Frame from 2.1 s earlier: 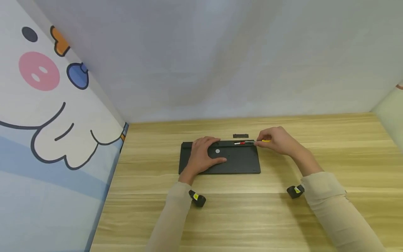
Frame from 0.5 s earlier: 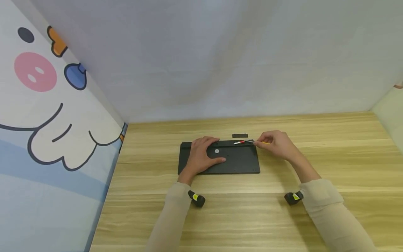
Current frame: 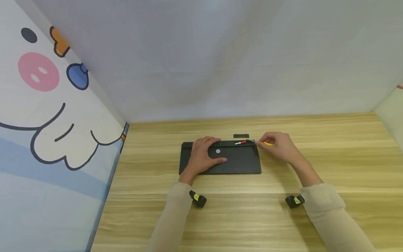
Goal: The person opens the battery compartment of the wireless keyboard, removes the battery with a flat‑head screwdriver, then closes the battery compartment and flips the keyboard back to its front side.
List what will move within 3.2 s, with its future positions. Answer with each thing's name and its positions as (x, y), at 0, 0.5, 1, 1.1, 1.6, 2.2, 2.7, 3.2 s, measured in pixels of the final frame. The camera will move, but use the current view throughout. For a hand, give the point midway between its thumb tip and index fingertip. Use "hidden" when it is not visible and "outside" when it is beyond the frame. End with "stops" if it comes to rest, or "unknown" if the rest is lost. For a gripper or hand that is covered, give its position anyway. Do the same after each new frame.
yellow-handled screwdriver: (265, 143) (269, 142) (279, 145) (281, 145) (288, 150) (293, 154) (294, 155) (297, 167)
right hand: (252, 143) (258, 142) (267, 143) (269, 144) (277, 148) (280, 149) (281, 147) (269, 138)

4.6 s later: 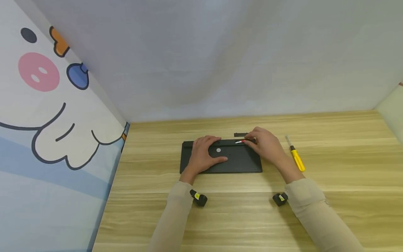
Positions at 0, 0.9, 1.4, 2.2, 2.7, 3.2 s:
red and silver battery: hidden (242, 141) (251, 137) (264, 132) (265, 131) (269, 132)

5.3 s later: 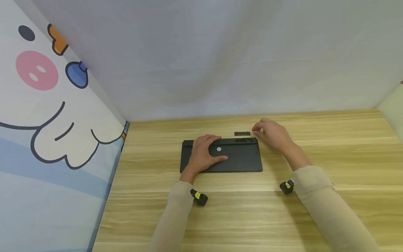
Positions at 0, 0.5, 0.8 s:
right hand: (248, 132) (240, 132) (239, 133)

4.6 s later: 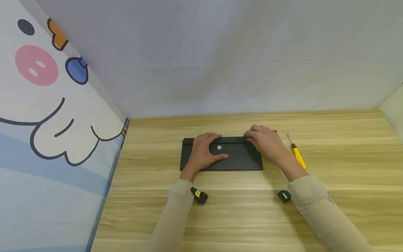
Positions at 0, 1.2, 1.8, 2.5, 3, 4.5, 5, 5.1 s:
left hand: (221, 144) (221, 144) (221, 145) (221, 145) (221, 145) (247, 150) (252, 151) (252, 151)
right hand: (241, 138) (239, 139) (255, 139) (281, 146) (288, 151) stops

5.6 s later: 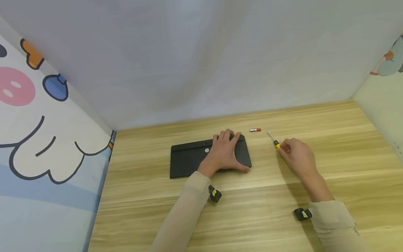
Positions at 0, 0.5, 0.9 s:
left hand: (240, 148) (241, 145) (238, 137)

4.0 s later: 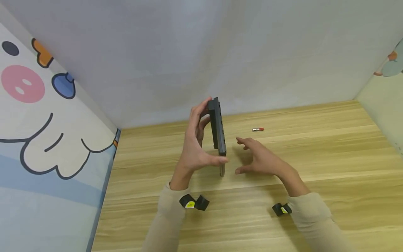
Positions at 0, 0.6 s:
right hand: (231, 153) (223, 160)

